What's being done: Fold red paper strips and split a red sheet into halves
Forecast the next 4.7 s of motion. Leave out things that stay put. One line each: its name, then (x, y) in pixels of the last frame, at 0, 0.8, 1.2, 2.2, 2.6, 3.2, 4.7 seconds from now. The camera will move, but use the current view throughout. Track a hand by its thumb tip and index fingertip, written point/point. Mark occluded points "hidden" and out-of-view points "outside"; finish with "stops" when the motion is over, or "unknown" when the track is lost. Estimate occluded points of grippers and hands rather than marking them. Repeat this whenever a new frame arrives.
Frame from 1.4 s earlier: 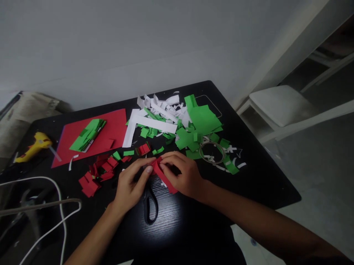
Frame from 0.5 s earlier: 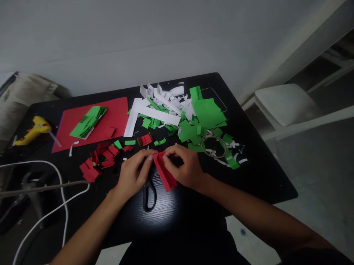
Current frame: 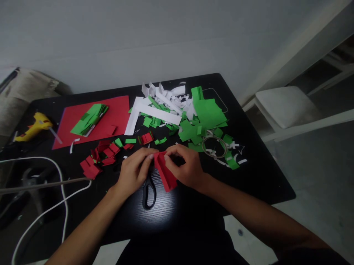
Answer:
creased red paper piece: (165, 172) (165, 176) (161, 177) (157, 176) stops
left hand: (152, 157)/(158, 154) (159, 162)/(161, 153) (159, 161)/(161, 157) (156, 160)/(160, 160) (155, 162)/(160, 163) (153, 162)/(159, 161) (153, 162)/(157, 161)
right hand: (167, 156)/(166, 158) (165, 161)/(165, 165) (165, 161)/(164, 165) (161, 158)/(158, 156) (160, 159)/(157, 156) (159, 159)/(158, 154) (159, 162)/(157, 155)

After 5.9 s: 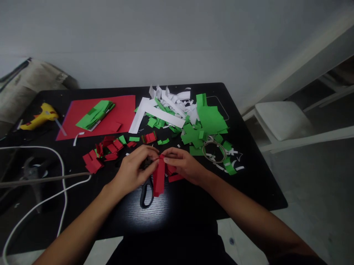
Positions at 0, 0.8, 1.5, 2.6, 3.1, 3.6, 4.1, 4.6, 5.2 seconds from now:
creased red paper piece: (159, 176) (163, 176) (169, 177) (169, 175) (168, 178) (164, 180) (155, 170) (156, 170) (159, 178)
right hand: (162, 161)/(162, 156) (159, 165)/(161, 156) (164, 165)/(166, 161) (164, 160)/(167, 161) (163, 162)/(164, 161) (164, 160)/(165, 162) (160, 168)/(158, 157) (159, 168)/(160, 158) (159, 169)/(160, 159)

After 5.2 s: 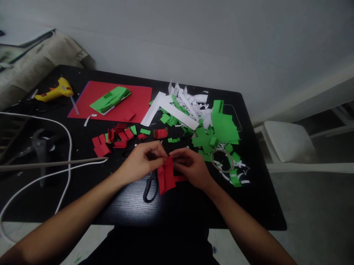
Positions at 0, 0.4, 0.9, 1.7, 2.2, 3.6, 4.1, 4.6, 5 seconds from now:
creased red paper piece: (166, 174) (163, 175) (165, 173) (168, 156) (170, 163) (175, 158) (180, 156) stops
left hand: (165, 160)/(165, 161) (166, 161)/(166, 161) (153, 162)/(164, 168) (165, 161)/(164, 154) (161, 154)/(167, 158) (172, 157)/(172, 151) (168, 158)/(173, 155) (168, 159)/(174, 159) (169, 158)/(170, 158)
right hand: (168, 166)/(170, 157) (167, 171)/(169, 164) (170, 173)/(170, 167) (170, 164)/(172, 157) (179, 154)/(178, 149) (176, 154)/(176, 151) (173, 160)/(176, 155) (173, 161)/(175, 159) (172, 162)/(173, 160)

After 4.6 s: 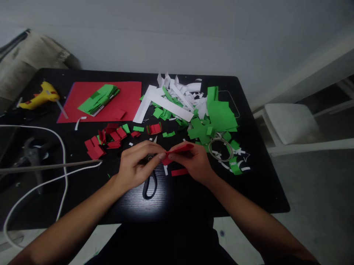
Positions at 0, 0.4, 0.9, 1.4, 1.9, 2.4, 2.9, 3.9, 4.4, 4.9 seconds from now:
creased red paper piece: (175, 152) (174, 153) (172, 155) (170, 155) (168, 152) (167, 152) (168, 155) stops
left hand: (162, 155)/(168, 154) (163, 153)/(164, 154) (163, 152)/(164, 154) (161, 146)/(161, 151) (163, 149)/(162, 151) (166, 149)/(162, 152) (169, 150)/(164, 152) (168, 149)/(164, 153) (165, 147)/(162, 152) (168, 149)/(163, 153)
right hand: (167, 157)/(169, 154) (166, 157)/(168, 155) (166, 158)/(169, 155) (166, 157)/(168, 153) (167, 156)/(169, 148) (167, 154)/(171, 149) (169, 149)/(171, 147) (167, 152)/(171, 148) stops

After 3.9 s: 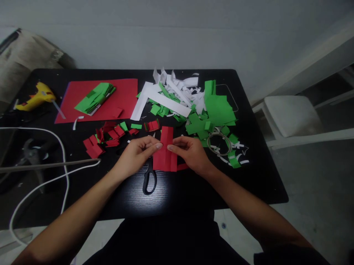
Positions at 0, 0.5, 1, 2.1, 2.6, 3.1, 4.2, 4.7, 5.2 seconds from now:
creased red paper piece: (165, 151) (165, 151) (165, 152) (167, 141) (167, 143) (167, 144) (168, 142) (167, 140) (167, 138)
left hand: (166, 145)/(162, 149) (163, 143)/(160, 149) (166, 145)/(162, 149) (155, 146)/(163, 146) (165, 146)/(157, 146) (166, 146)/(157, 148) (167, 146)/(160, 143) (165, 143)/(160, 142) (168, 149)/(162, 142)
right hand: (165, 148)/(169, 144) (165, 149)/(169, 144) (165, 149)/(169, 146) (167, 147)/(168, 137) (167, 146)/(167, 144) (166, 146)/(167, 143) (165, 149)/(166, 140) (166, 147)/(168, 141) (167, 146)/(169, 142)

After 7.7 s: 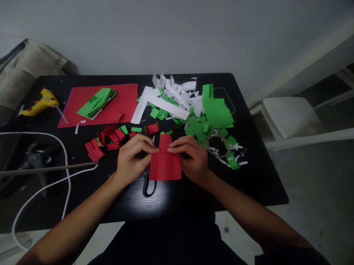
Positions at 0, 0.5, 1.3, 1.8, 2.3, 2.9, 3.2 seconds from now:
creased red paper piece: (165, 160) (165, 160) (165, 140) (168, 147) (166, 154) (163, 154) (163, 154)
left hand: (158, 150)/(157, 153) (159, 151)/(155, 153) (162, 145)/(156, 137) (165, 151)/(160, 141) (163, 150)/(162, 146) (158, 146)/(161, 146) (160, 150)/(163, 148)
right hand: (172, 149)/(168, 153) (170, 152)/(168, 153) (167, 147)/(169, 143) (170, 144)/(174, 134) (165, 151)/(168, 146) (172, 148)/(167, 147) (164, 151)/(165, 146)

